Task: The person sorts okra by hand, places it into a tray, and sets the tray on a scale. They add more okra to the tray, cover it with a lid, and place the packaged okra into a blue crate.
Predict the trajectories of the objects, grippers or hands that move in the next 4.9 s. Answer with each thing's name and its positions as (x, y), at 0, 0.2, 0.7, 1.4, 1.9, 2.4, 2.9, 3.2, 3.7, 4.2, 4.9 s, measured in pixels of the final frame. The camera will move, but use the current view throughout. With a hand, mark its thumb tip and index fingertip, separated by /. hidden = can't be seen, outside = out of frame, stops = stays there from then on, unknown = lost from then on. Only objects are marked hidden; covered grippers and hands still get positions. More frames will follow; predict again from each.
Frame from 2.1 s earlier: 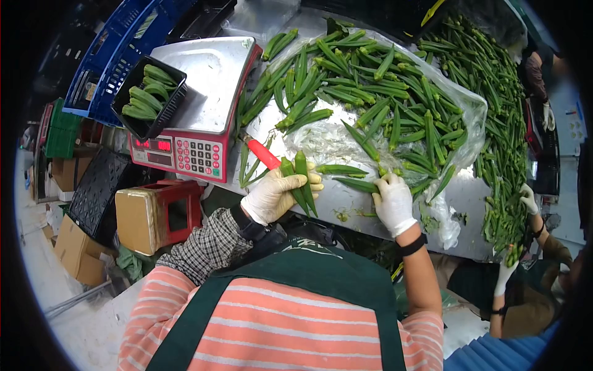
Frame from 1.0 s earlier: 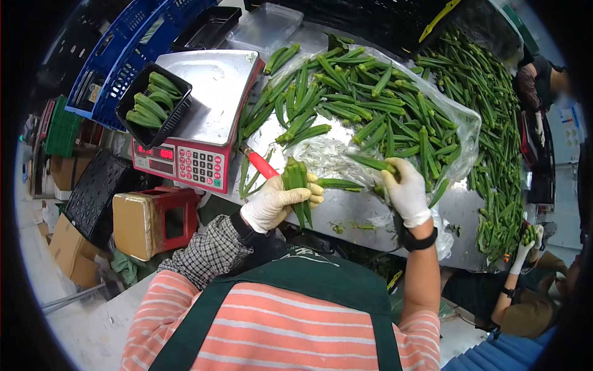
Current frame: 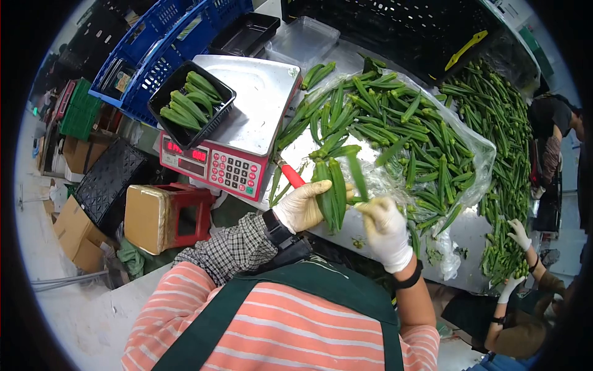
black plastic tray: (191, 104) (191, 104) (191, 104) (179, 104) (168, 104) (179, 102) (190, 102) stops
bunch of okra pods: (330, 193) (328, 189) (293, 180) (177, 89) (169, 89) (188, 86) (198, 89) stops
left hand: (327, 182)/(343, 176) (326, 179)/(343, 172) (301, 179)/(311, 162) (113, 143)/(125, 125) (104, 132)/(113, 120) (112, 133)/(120, 123) (121, 151)/(124, 143) (120, 161)/(122, 153) (123, 159)/(130, 152) (127, 162)/(134, 155) (131, 156)/(139, 150)
right hand: (367, 215)/(362, 208) (347, 228)/(340, 222) (307, 214)/(333, 172) (191, 104)/(198, 72) (189, 83)/(197, 70) (199, 89)/(194, 88) (295, 56)/(297, 53) (298, 59)/(298, 62) stops

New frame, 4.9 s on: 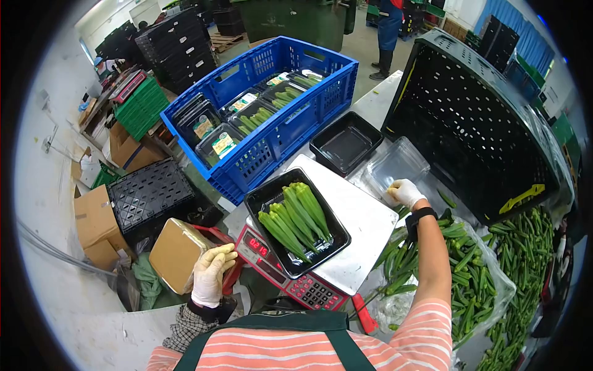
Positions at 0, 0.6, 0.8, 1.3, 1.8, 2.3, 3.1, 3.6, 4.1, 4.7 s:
clear plastic lid: (397, 169) (395, 168) (393, 169) (392, 173) (393, 173) (392, 162) (285, 216) (297, 222) (288, 224) (300, 225)
bunch of okra pods: (308, 211) (308, 211) (308, 211) (308, 211) (308, 211) (308, 211) (303, 212) (307, 216) (292, 215) (303, 215)
left hand: (221, 255)/(227, 248) (229, 258)/(236, 251) (232, 261)/(237, 252) (233, 262)/(238, 255) (234, 268)/(241, 261) (219, 235)/(226, 225) (264, 189)/(268, 182) (270, 206)/(279, 179) (237, 190)/(246, 176) (247, 227)/(251, 232)
right hand: (389, 191)/(389, 192) (385, 190)/(388, 191) (385, 189)/(387, 191) (385, 188)/(389, 188) (400, 180)/(401, 173) (454, 201)/(447, 206) (318, 251)/(347, 245) (342, 246)/(361, 216) (356, 268)/(367, 258) (338, 280)/(334, 282)

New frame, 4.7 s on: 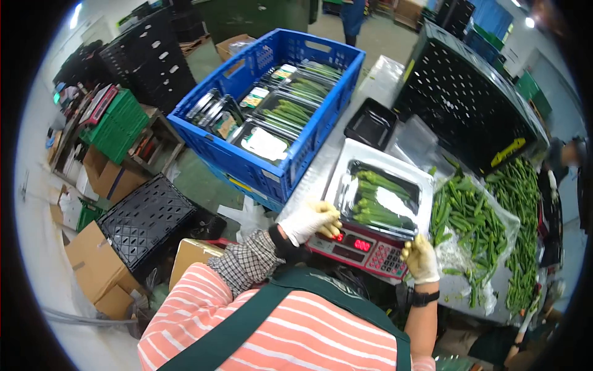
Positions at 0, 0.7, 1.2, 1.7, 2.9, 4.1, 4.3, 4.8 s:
black plastic tray: (380, 201) (359, 188) (272, 27) (280, 65) (307, 39) hidden hidden hidden
clear plastic lid: (381, 198) (359, 186) (273, 24) (281, 64) (308, 38) hidden hidden hidden
black plastic tray: (372, 124) (372, 124) (372, 124) (372, 124) (386, 105) (356, 184) stops
bunch of okra pods: (383, 189) (358, 172) (276, 24) (281, 65) (308, 39) hidden hidden hidden
left hand: (337, 214)/(337, 218) (299, 195)/(320, 175) (263, 20)/(260, 21) (277, 59)/(273, 64) outside (483, 278)/(479, 279) (484, 259)/(482, 260) (485, 263)/(485, 266)
right hand: (420, 235)/(415, 239) (435, 216)/(426, 203) (434, 188)/(423, 180) (481, 258)/(475, 255) (370, 128)/(369, 126) (492, 260)/(492, 261) (486, 276)/(484, 275) (512, 252)/(514, 248)

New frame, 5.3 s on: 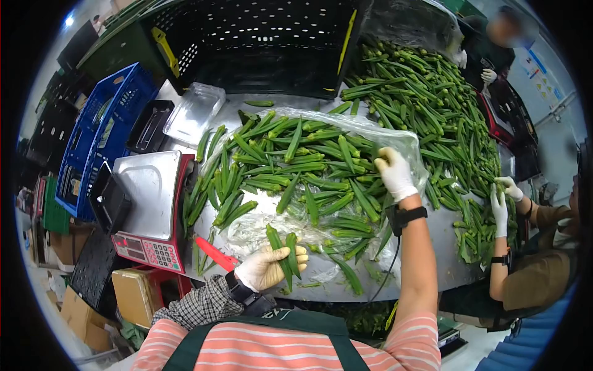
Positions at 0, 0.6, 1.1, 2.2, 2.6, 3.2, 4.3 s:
bunch of okra pods: (284, 254) (283, 260) (257, 268) (256, 255) (255, 255) (250, 264) (210, 275)
clear plastic bag: (406, 156) (406, 156) (406, 156) (411, 162) (410, 156) (400, 161) (357, 168)
left hand: (285, 248)/(299, 239) (283, 258)/(300, 246) (254, 271)/(270, 261) (256, 250)/(267, 244) (256, 251)/(266, 246) (250, 261)/(263, 257) (205, 276)/(222, 269)
right hand: (378, 160)/(380, 153) (405, 290)/(412, 281) (371, 205)/(368, 209) (383, 165)/(385, 147) (382, 162)/(382, 144) (354, 179)/(360, 146) (211, 301)/(199, 270)

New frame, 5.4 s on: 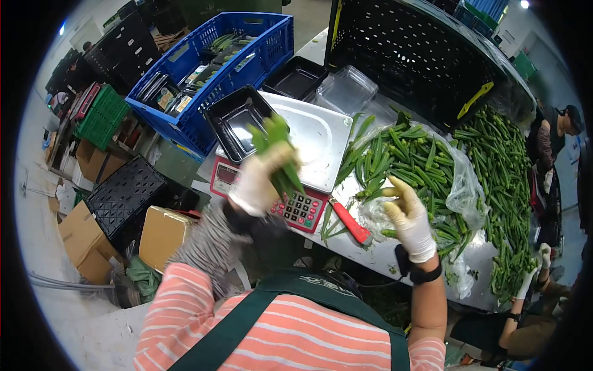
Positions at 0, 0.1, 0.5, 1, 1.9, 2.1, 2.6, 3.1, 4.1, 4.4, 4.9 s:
bunch of okra pods: (276, 154) (245, 116) (257, 121) stops
bunch of okra pods: hidden hidden hidden (381, 233) (376, 238) (367, 232) (351, 234) (353, 227) (351, 232) (375, 242) (391, 247)
left hand: (284, 148)/(292, 145) (250, 104)/(256, 105) (274, 125)/(273, 119) (375, 244)/(377, 233) (383, 246)/(384, 240) (373, 229)/(376, 227) (356, 235)/(361, 225) (360, 226)/(365, 220) (358, 235)/(365, 228) (383, 244)/(387, 237) (398, 244)/(402, 242)
right hand: (384, 206)/(392, 180) (403, 209)/(407, 196) (422, 222)/(424, 214) (402, 228)/(402, 216) (410, 220)/(414, 213) (416, 222)/(417, 215) (385, 190)/(378, 181) (452, 261)/(451, 254) (453, 285)/(452, 272) (446, 274)/(447, 272) (461, 266)/(454, 262)

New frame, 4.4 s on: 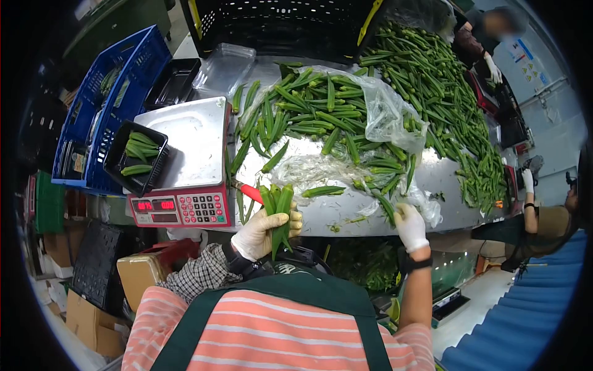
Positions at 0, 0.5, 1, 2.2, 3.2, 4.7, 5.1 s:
bunch of okra pods: (278, 216) (299, 214) (320, 208) (330, 194) (339, 201) (126, 178) (112, 159)
left hand: (284, 216)/(293, 204) (303, 210)/(313, 203) (325, 204)/(332, 199) (333, 197)/(339, 186) (344, 201)/(347, 192) (127, 172)/(134, 162) (93, 183)/(100, 171)
right hand: (397, 213)/(398, 210) (408, 200)/(399, 198) (403, 202)/(404, 196) (414, 146)/(416, 141) (378, 156)/(379, 149) (350, 132)/(351, 129) (306, 143)/(305, 141)

